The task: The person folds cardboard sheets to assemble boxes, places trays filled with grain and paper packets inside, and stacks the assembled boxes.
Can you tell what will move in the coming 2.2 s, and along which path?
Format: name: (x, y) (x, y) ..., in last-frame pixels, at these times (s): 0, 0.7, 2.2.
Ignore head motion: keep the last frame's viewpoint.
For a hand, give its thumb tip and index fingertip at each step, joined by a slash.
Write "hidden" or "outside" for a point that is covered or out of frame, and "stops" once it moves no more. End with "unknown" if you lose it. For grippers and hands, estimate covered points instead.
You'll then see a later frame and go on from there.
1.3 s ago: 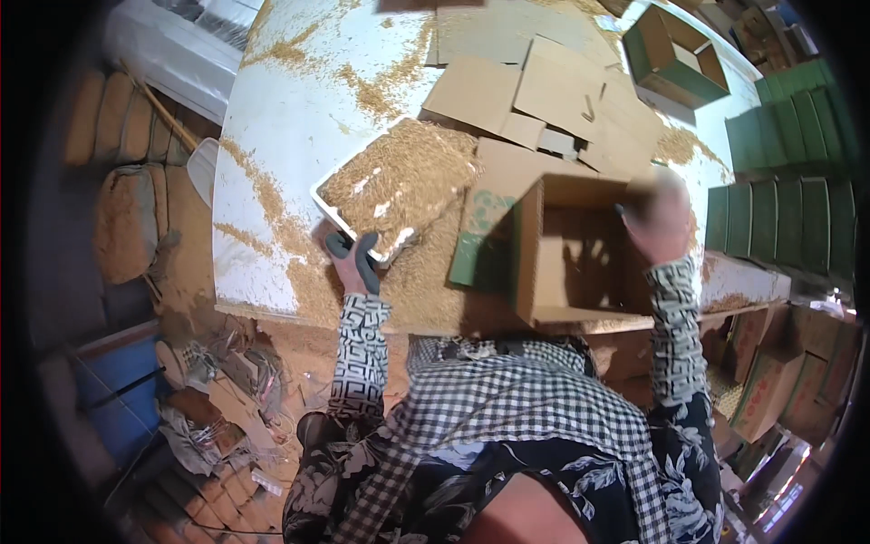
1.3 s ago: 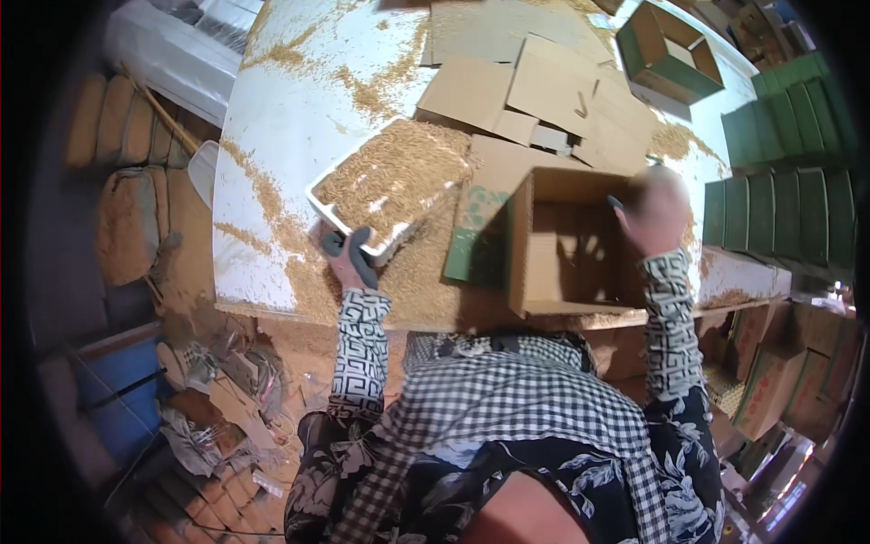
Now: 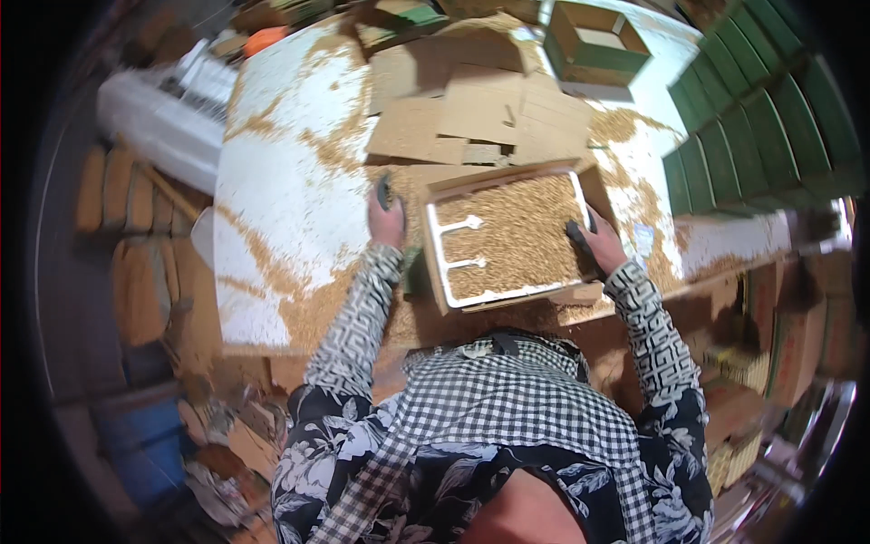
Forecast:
flat brown cardboard sheet: (415, 131) (388, 137) (495, 164)
small paper packet: hidden (623, 260) (533, 243)
left hand: (398, 194)/(382, 179) (359, 167)/(353, 159) (459, 217)/(454, 189)
right hand: (572, 226)/(576, 202) (625, 274)/(644, 261) (556, 173)/(546, 128)

